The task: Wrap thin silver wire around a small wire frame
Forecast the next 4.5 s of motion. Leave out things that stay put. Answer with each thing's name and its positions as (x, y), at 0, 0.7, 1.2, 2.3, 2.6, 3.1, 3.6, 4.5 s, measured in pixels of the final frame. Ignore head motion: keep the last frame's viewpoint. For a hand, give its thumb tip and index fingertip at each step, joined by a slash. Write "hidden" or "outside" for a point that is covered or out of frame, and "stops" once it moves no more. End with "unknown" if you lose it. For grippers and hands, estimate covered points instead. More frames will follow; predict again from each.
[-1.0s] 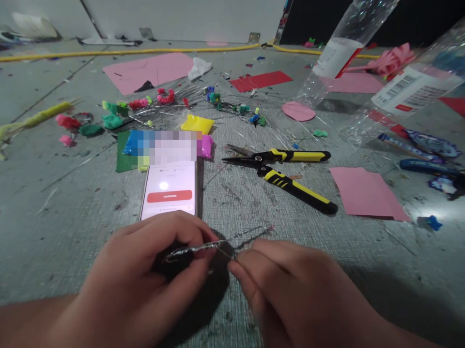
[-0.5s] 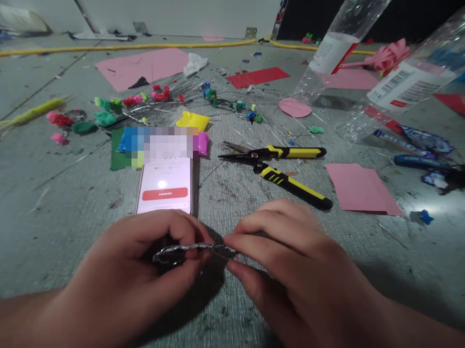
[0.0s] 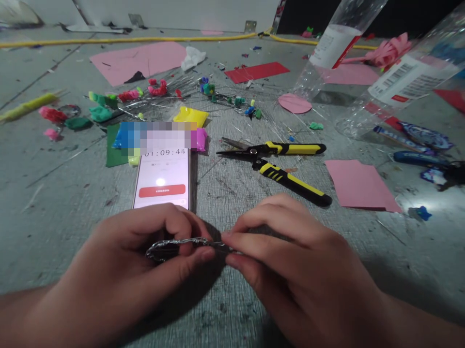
silver wire frame wrapped with thin wire: (202, 243) (207, 256) (205, 255) (197, 249) (197, 245) (203, 256) (210, 267) (217, 279)
left hand: (209, 248)/(189, 266) (211, 260)/(189, 283) (210, 265)/(179, 277) (205, 250)/(171, 285) (201, 248)/(173, 279) (207, 261)/(177, 288) (220, 281)/(177, 289) (219, 281)/(206, 273)
right hand: (238, 251)/(218, 247) (232, 273)/(241, 295) (237, 277)/(255, 309) (232, 241)/(237, 268) (231, 267)/(216, 273) (227, 258)/(222, 265) (224, 260)/(223, 269) (200, 325)/(204, 262)

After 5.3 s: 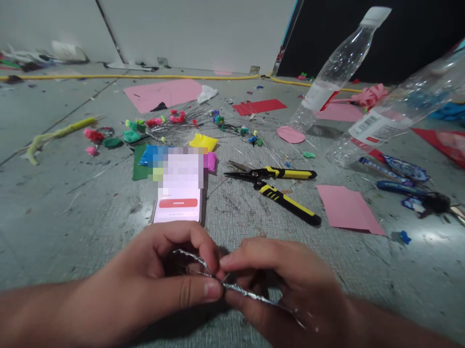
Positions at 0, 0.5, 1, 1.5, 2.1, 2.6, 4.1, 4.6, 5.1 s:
silver wire frame wrapped with thin wire: (225, 283) (217, 298) (214, 311) (215, 319) (217, 317) (223, 299) (220, 273) (219, 269) (222, 262)
left hand: (231, 282)/(209, 278) (224, 304)/(208, 287) (222, 329)/(208, 293) (223, 341)/(210, 303) (225, 339)/(207, 309) (220, 295)/(215, 303) (210, 272)/(210, 281) (210, 267)/(210, 278) (199, 291)/(225, 284)
right hand: (224, 295)/(219, 277) (229, 291)/(237, 299) (228, 288)/(224, 301) (227, 317)/(221, 307) (238, 312)/(223, 325) (232, 291)/(226, 303) (225, 277)/(216, 278) (233, 279)/(214, 269) (230, 269)/(232, 269)

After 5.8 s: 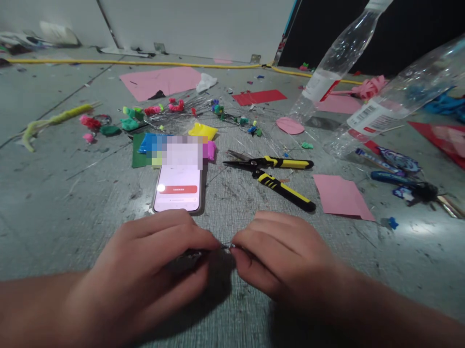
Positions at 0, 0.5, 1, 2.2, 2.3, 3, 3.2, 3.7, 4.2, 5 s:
silver wire frame wrapped with thin wire: (223, 246) (220, 231) (220, 231) (215, 249) (216, 250) (219, 235) (219, 237) (224, 240) (225, 243) (222, 237)
left hand: (201, 253)/(214, 262) (226, 241)/(230, 241) unknown
right hand: (235, 243)/(238, 259) (243, 226)/(234, 221) (238, 234)/(243, 206) (238, 252)/(229, 260) (235, 250)/(232, 259) (234, 226)/(232, 239) (231, 232)/(227, 233) (226, 245)/(221, 235) (236, 241)/(224, 235) (217, 247)/(228, 206)

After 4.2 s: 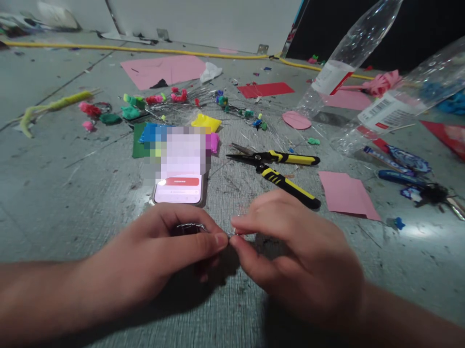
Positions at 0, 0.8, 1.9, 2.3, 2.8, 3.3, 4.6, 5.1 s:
silver wire frame wrapped with thin wire: (227, 236) (223, 229) (230, 248) (227, 254) (227, 259) (233, 274) (228, 252) (224, 235)
right hand: (237, 234)/(226, 228) (219, 239)/(230, 199) (229, 248)/(227, 263) (249, 235)/(235, 246) (228, 263)/(234, 276) (226, 273)/(239, 273) (230, 258)/(229, 241) (235, 246)/(233, 226)

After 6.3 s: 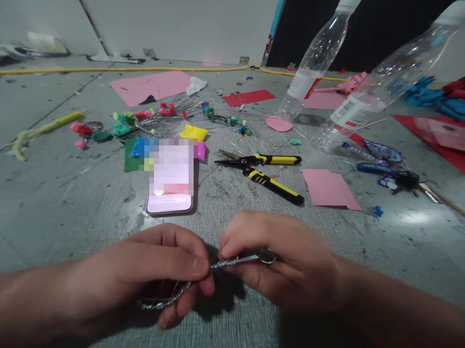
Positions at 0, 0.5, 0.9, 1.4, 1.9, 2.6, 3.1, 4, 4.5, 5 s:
silver wire frame wrapped with thin wire: (211, 268) (213, 239) (212, 241) (210, 239) (214, 233) (211, 229) (218, 246) (210, 245) (213, 251) (214, 253)
left hand: (211, 257)/(205, 290) (203, 250)/(216, 247) (206, 245)/(217, 260) (208, 246)/(227, 250) (210, 243)/(220, 257) (217, 234)/(216, 245) (218, 244)/(211, 265) (199, 238)/(212, 249) (212, 247)/(210, 266) (216, 254)/(205, 277)
right hand: (227, 270)/(225, 275) (221, 249)/(227, 248) (221, 248)/(226, 243) (206, 259)/(225, 238) (205, 236)/(222, 234) (202, 230)/(218, 224) (207, 256)/(223, 240) (212, 240)/(215, 253) (214, 246)/(216, 264) (218, 251)/(223, 269)

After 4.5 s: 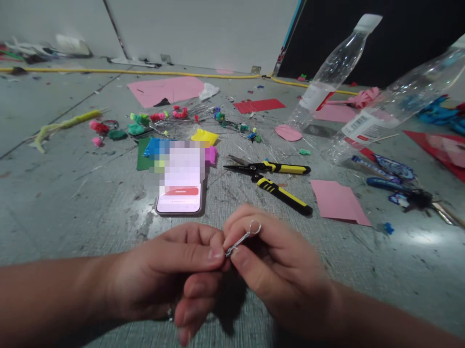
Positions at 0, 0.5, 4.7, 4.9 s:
silver wire frame wrapped with thin wire: (227, 254) (226, 256) (186, 196) (185, 190)
yellow and black pliers: (259, 174) (259, 174) hidden (251, 231)
left hand: (226, 251)/(223, 269) (229, 258)/(216, 279) (198, 193)/(188, 210) (208, 188)/(191, 203)

